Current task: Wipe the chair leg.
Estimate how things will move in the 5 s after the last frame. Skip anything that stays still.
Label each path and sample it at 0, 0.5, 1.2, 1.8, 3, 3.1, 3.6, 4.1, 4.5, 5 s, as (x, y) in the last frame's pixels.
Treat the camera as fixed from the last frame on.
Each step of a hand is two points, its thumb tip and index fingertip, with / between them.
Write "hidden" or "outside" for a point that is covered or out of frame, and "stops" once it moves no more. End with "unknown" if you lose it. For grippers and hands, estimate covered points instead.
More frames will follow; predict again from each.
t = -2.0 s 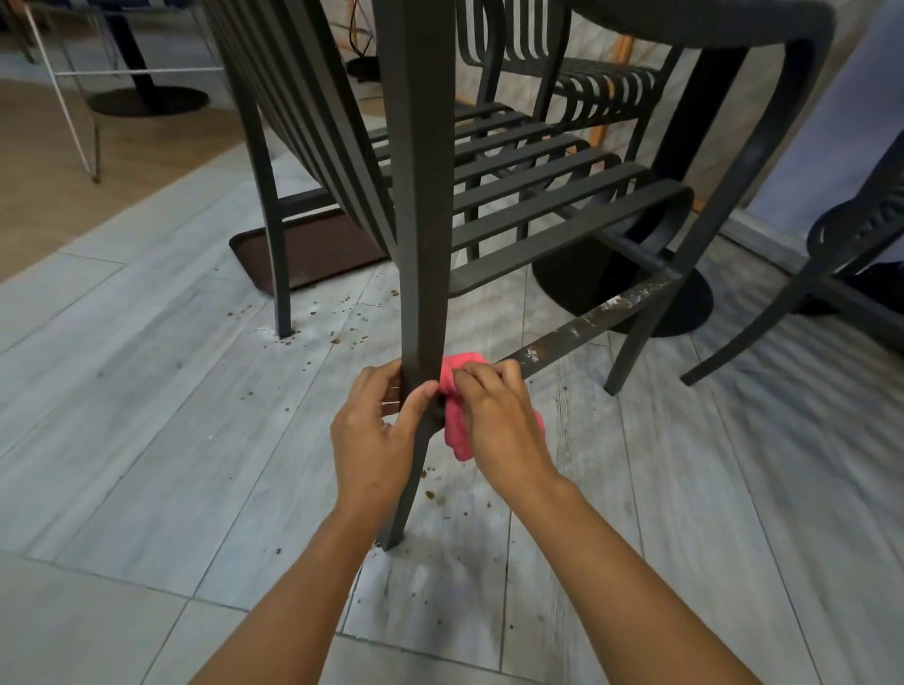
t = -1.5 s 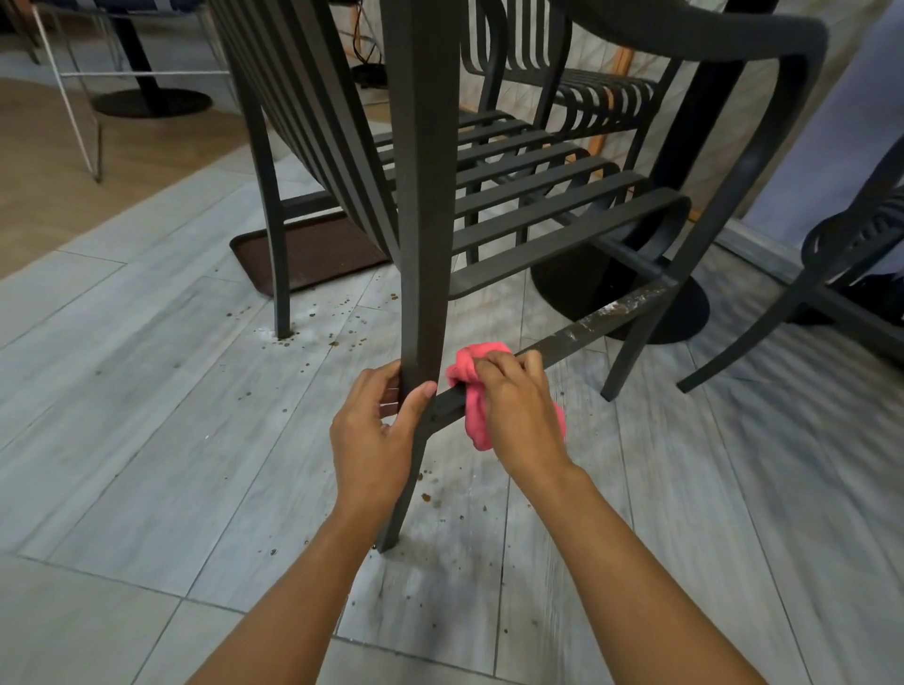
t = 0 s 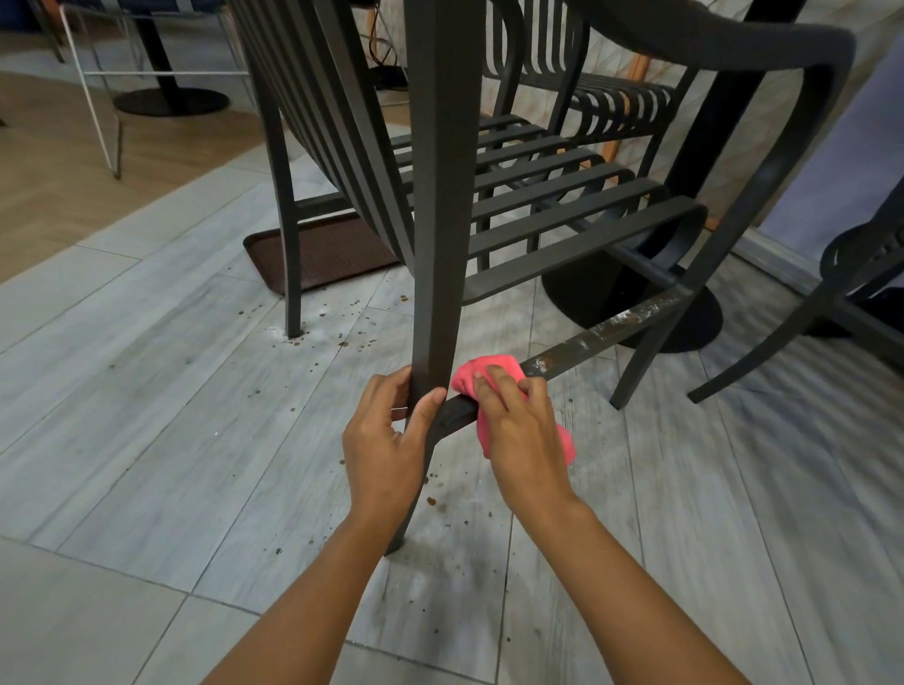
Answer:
pink cleaning rag: (492, 393) (535, 382) (505, 378) (527, 373) (636, 336) (613, 334) (566, 345) (594, 333) (607, 332) (622, 318)
left hand: (441, 387)/(428, 365) (449, 421)/(417, 382) (475, 431)/(484, 376) (479, 418)/(485, 373) (559, 376)/(543, 335) (559, 368)/(540, 337) (549, 364)/(535, 344) (554, 364)/(537, 346) (559, 364)/(542, 337) (601, 353)/(576, 325)
right hand: (488, 415)/(479, 359) (551, 388)/(532, 355) (499, 383)/(489, 357) (531, 406)/(525, 359) (661, 322)/(654, 288) (628, 317)/(620, 291) (561, 374)/(557, 335) (593, 366)/(590, 322) (619, 332)/(604, 309) (631, 321)/(619, 294)

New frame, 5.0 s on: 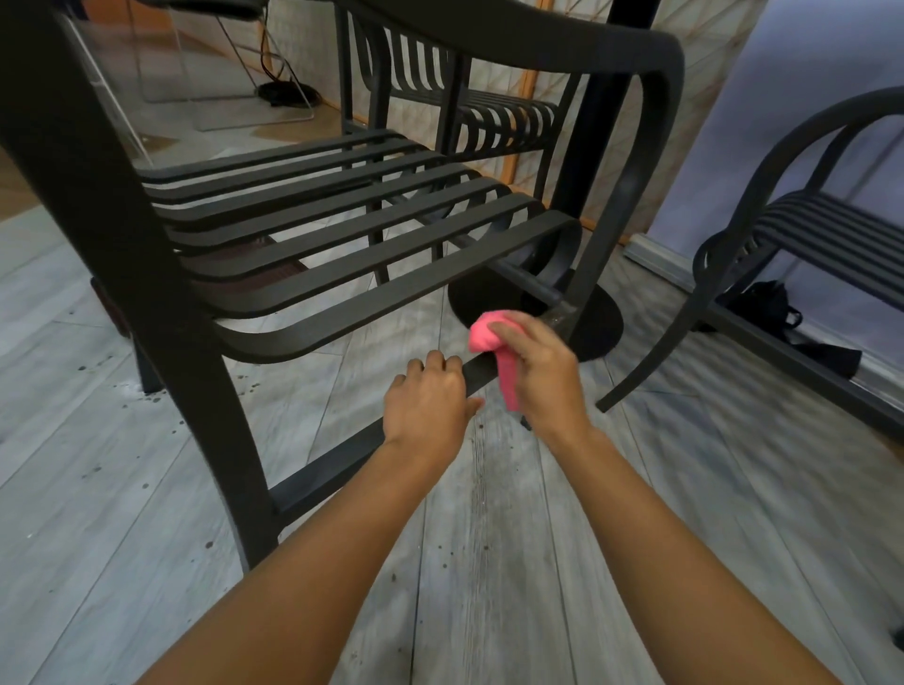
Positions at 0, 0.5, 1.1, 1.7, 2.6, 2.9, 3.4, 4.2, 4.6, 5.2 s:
pink cleaning rag: (500, 347) (495, 346) (518, 337) (562, 321) (529, 336) (527, 342) (573, 323) (526, 345) (520, 376) (519, 450)
left hand: (481, 389)/(453, 359) (470, 377)/(451, 359) (474, 377)/(455, 356) (513, 364)/(514, 317) (497, 363)/(505, 329) (497, 363)/(502, 336) (502, 360)/(505, 337) (501, 365)/(499, 335) (488, 375)/(490, 341) (501, 453)/(495, 419)
right hand: (509, 350)/(494, 321) (501, 371)/(492, 329) (516, 362)/(514, 318) (558, 288)/(547, 295) (536, 330)/(522, 324) (540, 336)/(523, 334) (584, 291)/(564, 287) (523, 331)/(513, 325) (521, 356)/(505, 347) (530, 406)/(512, 389)

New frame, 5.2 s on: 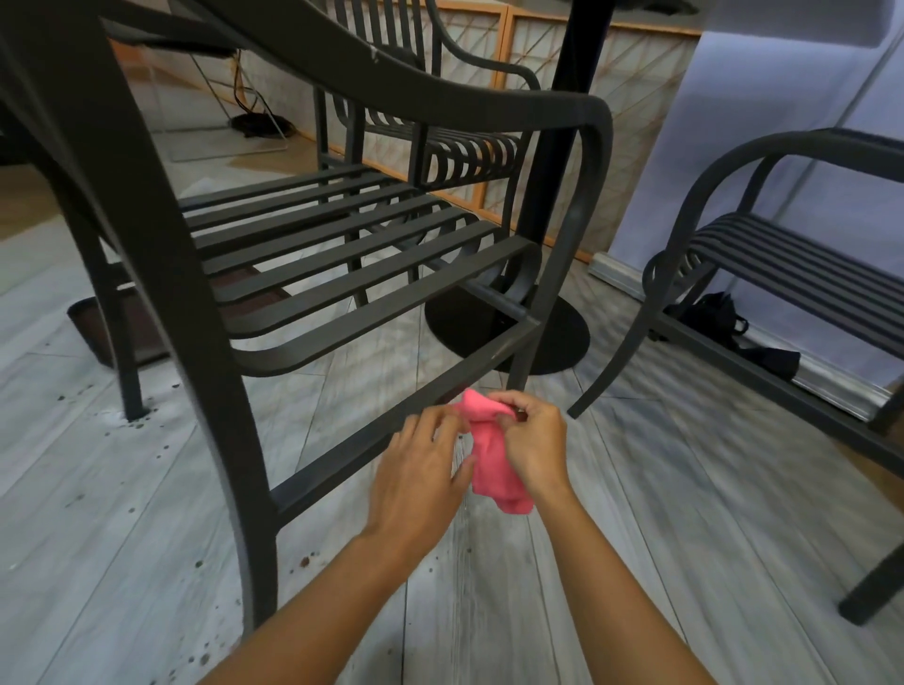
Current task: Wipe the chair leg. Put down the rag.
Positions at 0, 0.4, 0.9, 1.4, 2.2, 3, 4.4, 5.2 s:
pink cleaning rag: (493, 449) (453, 467) (487, 450) (528, 344) (488, 377) (439, 504) hidden outside
left hand: (476, 450)/(470, 421) (469, 461)/(444, 414) (476, 432)/(498, 410) (432, 406)/(429, 364) (413, 406)/(429, 372) (428, 484)/(422, 431) unknown
right hand: (502, 409)/(484, 394) (461, 422)/(457, 411) (498, 417)/(498, 388) (549, 320)/(553, 300) (498, 372)/(486, 354) (446, 457)/(438, 430) unknown

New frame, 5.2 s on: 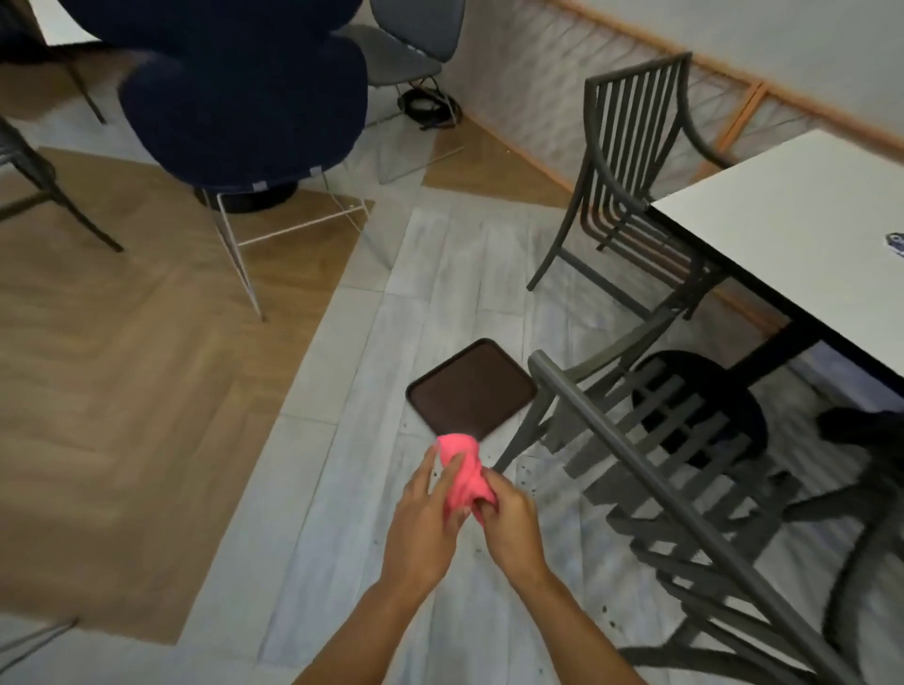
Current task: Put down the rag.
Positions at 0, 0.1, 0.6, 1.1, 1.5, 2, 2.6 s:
pink cleaning rag: (463, 475) (449, 450) (398, 371) (448, 339) (462, 348) (476, 377) (475, 387)
left hand: (470, 497)/(460, 442) (451, 475)/(445, 420) (394, 372)/(413, 350) (442, 329)/(464, 317) (457, 346)/(474, 337) (472, 372)/(483, 363) (462, 390)/(476, 380)
right hand: (480, 501)/(465, 483) (464, 475)/(449, 458) (396, 387)/(389, 382) (431, 356)/(477, 345) (462, 362)/(457, 347) (485, 383)/(484, 373) (461, 391)/(483, 386)

